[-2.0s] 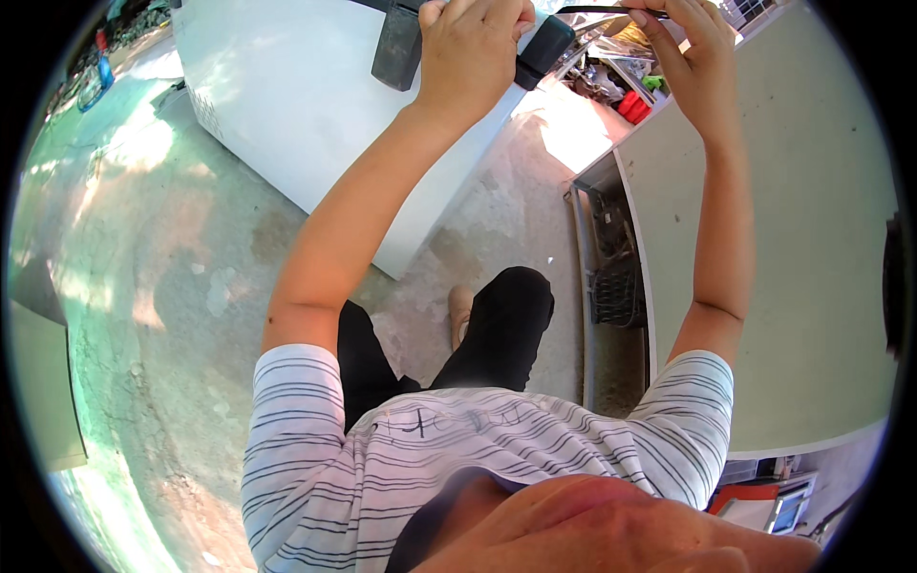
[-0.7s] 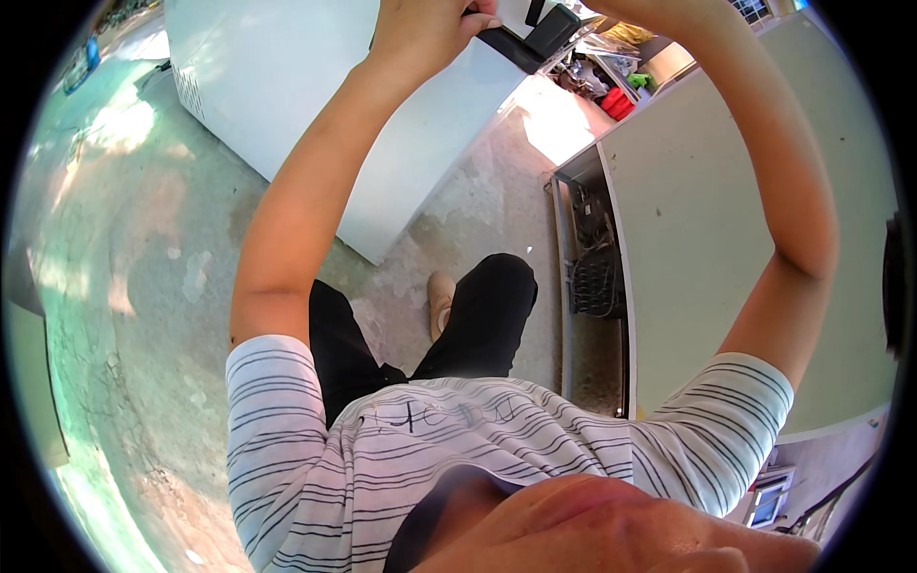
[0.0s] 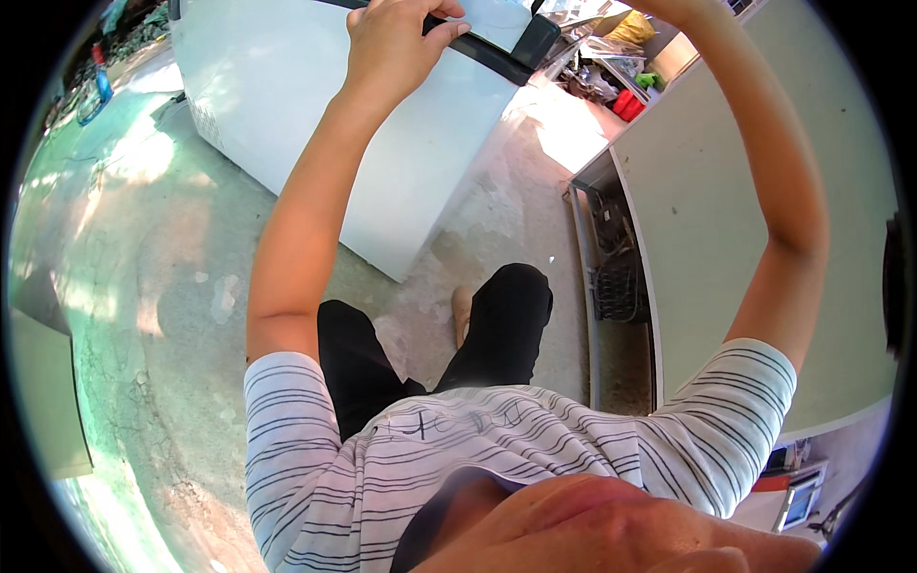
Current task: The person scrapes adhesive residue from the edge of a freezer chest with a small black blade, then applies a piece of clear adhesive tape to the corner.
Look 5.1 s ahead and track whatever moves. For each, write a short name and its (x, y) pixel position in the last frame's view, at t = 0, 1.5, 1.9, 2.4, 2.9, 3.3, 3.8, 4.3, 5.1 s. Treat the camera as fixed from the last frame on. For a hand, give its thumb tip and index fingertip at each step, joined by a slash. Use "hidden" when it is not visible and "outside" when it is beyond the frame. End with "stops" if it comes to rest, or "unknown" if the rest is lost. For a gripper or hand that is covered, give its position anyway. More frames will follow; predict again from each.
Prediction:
small black blade: (537, 6) (614, 58) (601, 34) (579, 10) (581, 7) (580, 8) (578, 9) (577, 10) hidden
left hand: (457, 26)/(444, 21) (519, 20)/(510, 8) (507, 29)/(498, 24) (505, 27)/(501, 21) (501, 38)/(503, 39) (513, 22)/(500, 20) (514, 21)/(501, 20) outside (495, 43)/(496, 31)
right hand: outside (641, 61)/(631, 50) (606, 46)/(600, 44) (580, 10)/(562, 8) stops

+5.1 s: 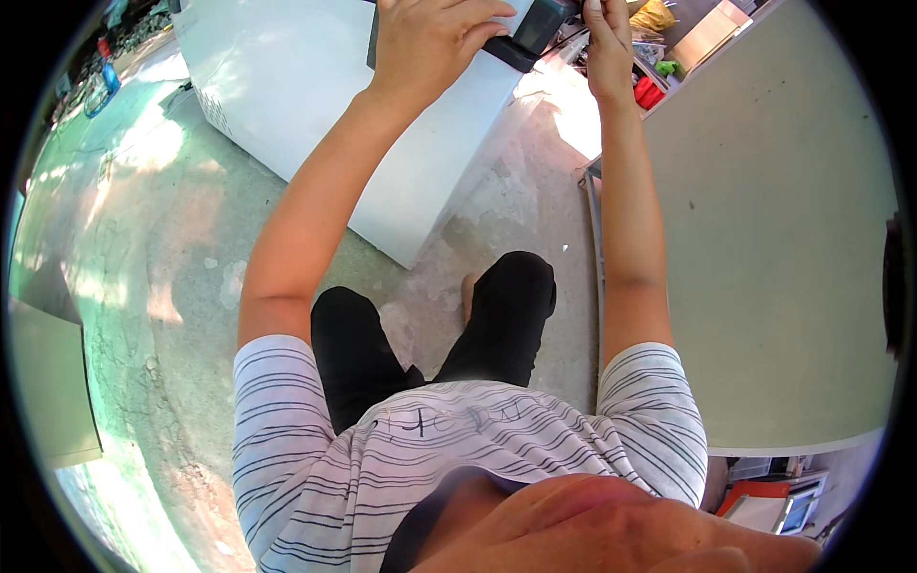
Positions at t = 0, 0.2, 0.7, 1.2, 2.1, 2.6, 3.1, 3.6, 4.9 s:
small black blade: hidden hidden hidden hidden hidden (469, 80) (452, 59) (455, 34) (484, 59)
left hand: (497, 27)/(498, 14) (500, 19)/(504, 11) (478, 31)/(489, 24) (465, 37)/(478, 34) (489, 55)/(500, 48) (484, 84)/(488, 97) (450, 32)/(451, 57) (452, 23)/(452, 41) (490, 50)/(476, 60)
right hand: outside outside outside outside outside (499, 99)/(497, 95) (456, 89)/(456, 105) (448, 50)/(437, 78) (481, 80)/(463, 109)

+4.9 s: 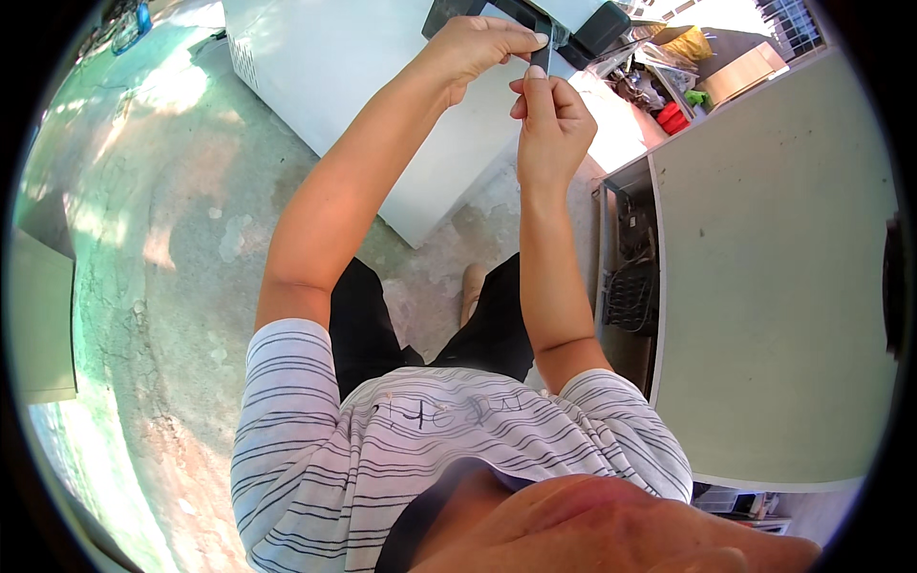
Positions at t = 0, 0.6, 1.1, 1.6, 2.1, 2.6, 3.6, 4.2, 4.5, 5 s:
small black blade: (542, 50) (562, 70) (595, 122) (626, 102) (609, 69) (573, 50) (562, 41) (567, 46) (563, 42) (556, 40)
left hand: (548, 43)/(531, 50) (568, 63)/(554, 70) (551, 49)/(557, 33) (530, 32)/(554, 39) (532, 33)/(553, 38) (535, 35)/(551, 39) stops
right hand: (537, 68)/(513, 93) (549, 87)/(526, 108) (558, 137)/(542, 130) (633, 132)/(641, 120) (618, 83)/(629, 71) (577, 73)/(585, 66) (567, 59)/(572, 46) (578, 69)/(578, 54) (577, 68)/(573, 51) (572, 60)/(565, 41)

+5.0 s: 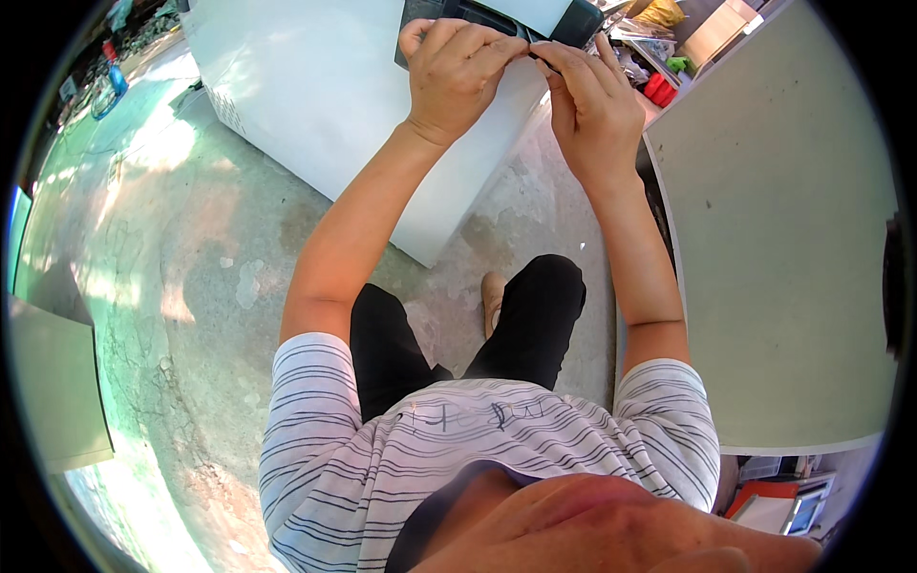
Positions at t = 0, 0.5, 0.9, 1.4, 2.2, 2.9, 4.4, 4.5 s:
small black blade: (529, 47) (526, 44) (522, 42) (531, 49) (536, 56) (531, 51) (540, 139) (537, 141)
piece of clear adhesive tape: (521, 36) (522, 36) (522, 35) (523, 37) (517, 38) (490, 38) hidden hidden
left hand: (503, 47)/(519, 47) (508, 47)/(519, 51) (499, 51)/(518, 49) (495, 53)/(519, 52) (481, 52)/(503, 56) (453, 57)/(473, 55) (254, 316)/(246, 316) (254, 312)/(246, 311)
right hand: (548, 65)/(538, 47) (546, 66)/(537, 51) (546, 63)/(538, 52) (553, 65)/(544, 50) (557, 67)/(543, 51) (551, 72)/(541, 54) (553, 159)/(547, 148) (553, 160)/(546, 149)

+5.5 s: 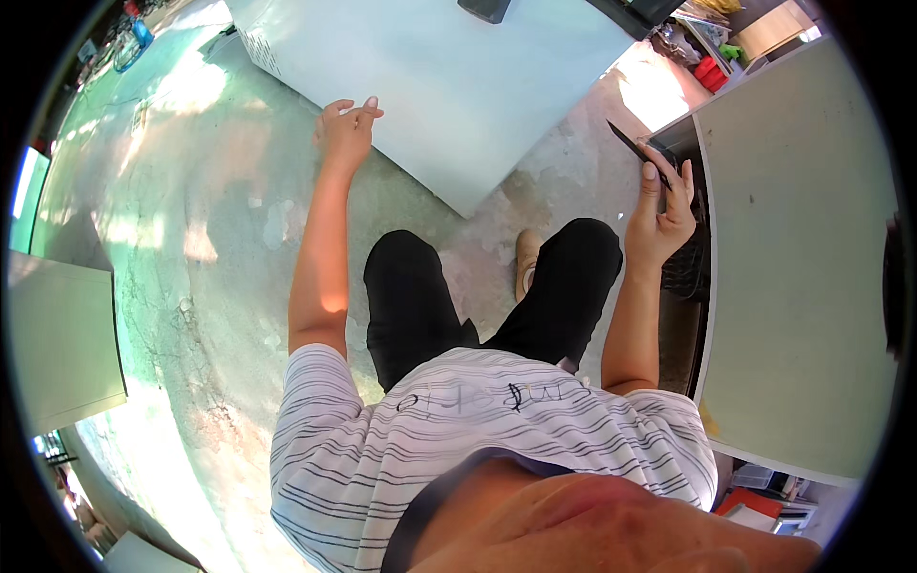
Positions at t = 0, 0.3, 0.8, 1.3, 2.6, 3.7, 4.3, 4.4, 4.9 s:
small black blade: (635, 148) (639, 144) (691, 97) (686, 99) (695, 155) (635, 91) (609, 94) (619, 82) (635, 40)
left hand: (367, 111)/(356, 100) (361, 114)/(352, 98) (563, 27)/(551, 8) (608, 11)/outside (608, 7)/outside (401, 198)/(375, 155) (577, 92)/(544, 81) (605, 67)/(571, 57) (592, 35)/(577, 48)
right hand: (646, 160)/(642, 149) (654, 158)/(648, 148) (711, 124)/(706, 107) (706, 125)/(702, 106) (713, 176)/(709, 161) (658, 101)/(643, 86) (622, 113)/(601, 99) (629, 103)/(610, 89) (641, 45)/(650, 43)

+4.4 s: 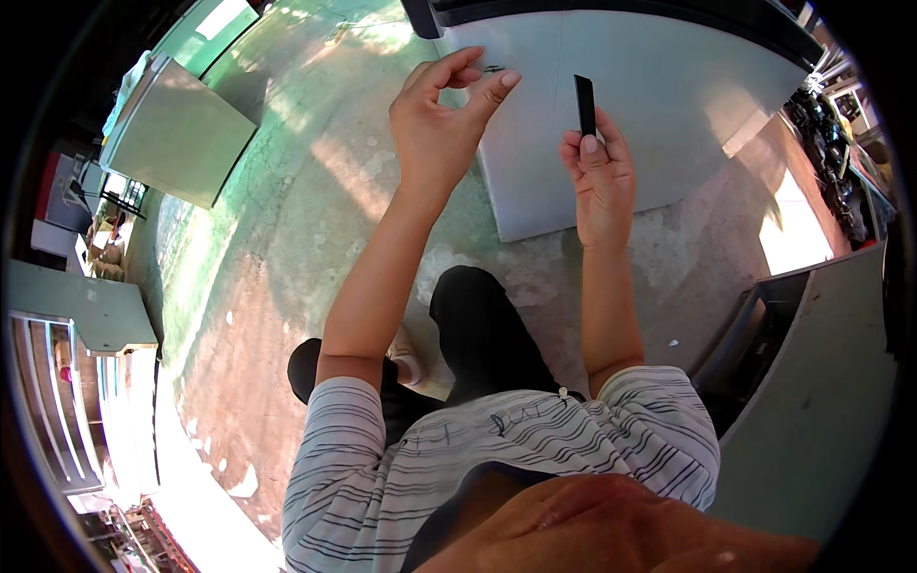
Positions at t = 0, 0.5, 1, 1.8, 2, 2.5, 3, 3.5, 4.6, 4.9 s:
small black blade: (586, 109) (511, 31) (492, 28) (475, 32) (481, 33) (542, 21) (590, 18) (593, 37) (574, 122) (611, 109)
left hand: (501, 72)/(475, 64) (509, 41)/(499, 57) (516, 46)/(505, 55) (515, 48)/(504, 54) (515, 47)/(505, 57) (518, 43)/(498, 56) (514, 44)/(494, 57) (515, 44)/(495, 57) (511, 49)/(494, 52) (495, 30)/(480, 30)
right hand: (589, 135)/(581, 119) (550, 41)/(533, 31) (550, 31)/(505, 28) (521, 49)/(496, 31) (526, 47)/(505, 31) (605, 31)/(551, 17) (649, 35)/(607, 19) (606, 70)/(595, 43) (583, 150)/(578, 127) (614, 132)/(621, 126)

